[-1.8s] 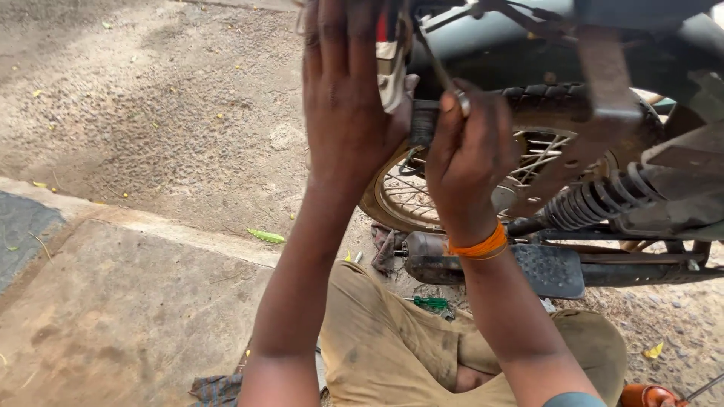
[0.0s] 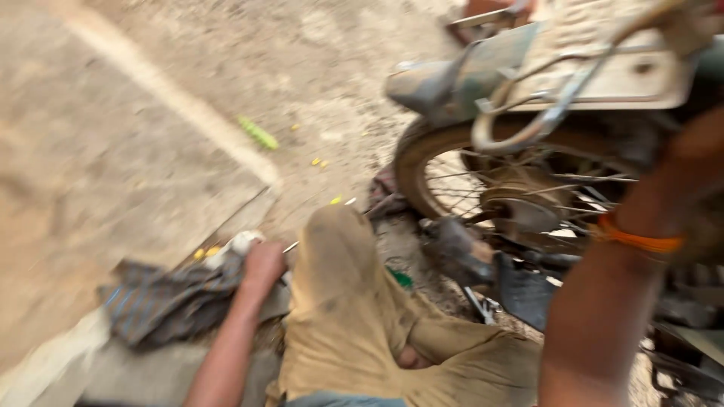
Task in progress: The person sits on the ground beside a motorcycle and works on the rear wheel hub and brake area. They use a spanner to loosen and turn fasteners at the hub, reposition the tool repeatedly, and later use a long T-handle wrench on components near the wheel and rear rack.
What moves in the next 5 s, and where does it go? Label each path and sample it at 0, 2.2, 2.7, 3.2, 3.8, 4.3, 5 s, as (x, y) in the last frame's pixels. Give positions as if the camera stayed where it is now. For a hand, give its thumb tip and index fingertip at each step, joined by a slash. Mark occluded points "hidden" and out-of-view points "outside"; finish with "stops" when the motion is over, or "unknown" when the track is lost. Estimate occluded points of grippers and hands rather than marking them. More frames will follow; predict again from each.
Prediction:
long T-handle socket wrench: (292, 245) hidden hidden outside outside outside outside

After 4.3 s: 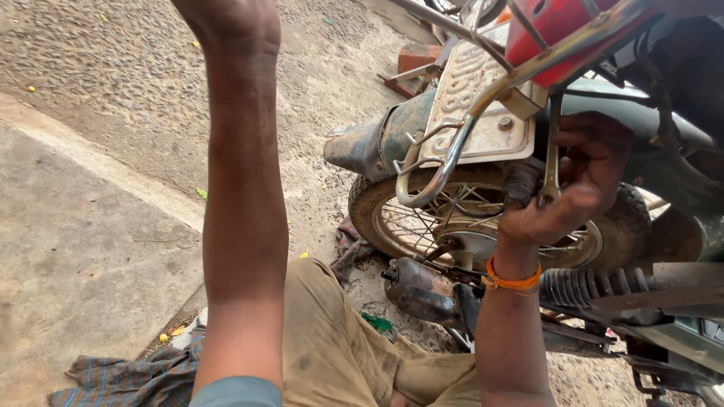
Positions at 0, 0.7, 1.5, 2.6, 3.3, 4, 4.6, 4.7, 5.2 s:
metal open-end spanner: (552, 147) (561, 155) (545, 165) (536, 175) (522, 168) (519, 163) (510, 165) (509, 160) (520, 168)
long T-handle socket wrench: (436, 17) (350, 28) (306, 57) (316, 56) (293, 43) (326, 51) (303, 32) (302, 31) (322, 42)
left hand: (254, 70)/(251, 86) outside/(256, 29) outside/(216, 61) (250, 10)/(227, 38) outside (134, 11)/outside outside outside outside/(184, 18)
right hand: (593, 197)/(560, 134) (593, 193)/(573, 167) (539, 203)/(525, 194) (526, 210)/(513, 202) (515, 203)/(500, 197) (509, 210)/(493, 207) (502, 210)/(493, 206) (506, 206)/(494, 205) (516, 208)/(498, 205)

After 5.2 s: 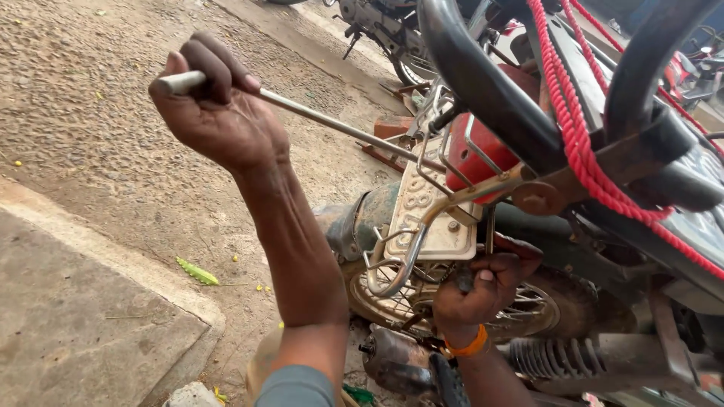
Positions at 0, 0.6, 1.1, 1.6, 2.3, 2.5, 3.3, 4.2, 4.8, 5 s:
metal open-end spanner: (490, 234) (484, 230) (486, 250) (491, 263) (488, 260) (488, 256) (498, 228) (481, 227) (488, 254) (446, 309)
long T-handle socket wrench: (322, 119) (322, 123) (330, 139) (328, 148) (338, 157) (336, 140) (351, 116) (290, 170) (128, 365) (161, 338)
left hand: (170, 66)/(202, 94) (239, 14)/(249, 39) (293, 67)/(240, 142) (269, 119)/(252, 145) (289, 87)/(251, 136) (277, 76)/(243, 124) (242, 91)/(223, 105) (153, 141)/(159, 146) outside (45, 406)/(47, 406)
right hand: (487, 270)/(471, 265) (498, 279)/(479, 273) (511, 285)/(512, 258) (524, 288)/(518, 246) (514, 294)/(512, 258) (515, 291)/(513, 253) (508, 268)/(493, 238) (486, 283)/(497, 275) (602, 308)/(619, 308) (482, 315)/(490, 295)

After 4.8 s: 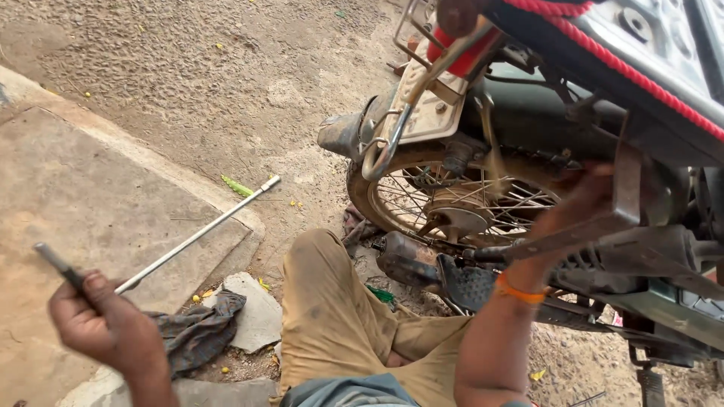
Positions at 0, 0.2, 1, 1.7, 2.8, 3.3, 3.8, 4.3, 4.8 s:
metal open-end spanner: (491, 141) (447, 196) (374, 245) hidden (468, 331) (468, 331) (468, 331) (468, 331) hidden
long T-handle socket wrench: (187, 242) (211, 229) (228, 239) (250, 252) (366, 322) (366, 322) (366, 322) (366, 322) (317, 294)
left hand: (97, 275)/(98, 277) (132, 258)/(134, 260) (143, 257)/(143, 258) (166, 262)/(171, 259) (345, 275)/(334, 265) (436, 376)/(426, 377) unknown
right hand: (606, 179)/(629, 179) (485, 202)/(497, 187) (374, 262)/(381, 260) (402, 292)/(397, 294) (438, 327)/(434, 310) (531, 319)/(528, 308) (494, 350)/(492, 334) (406, 282)/(409, 276) (393, 267)/(397, 267)

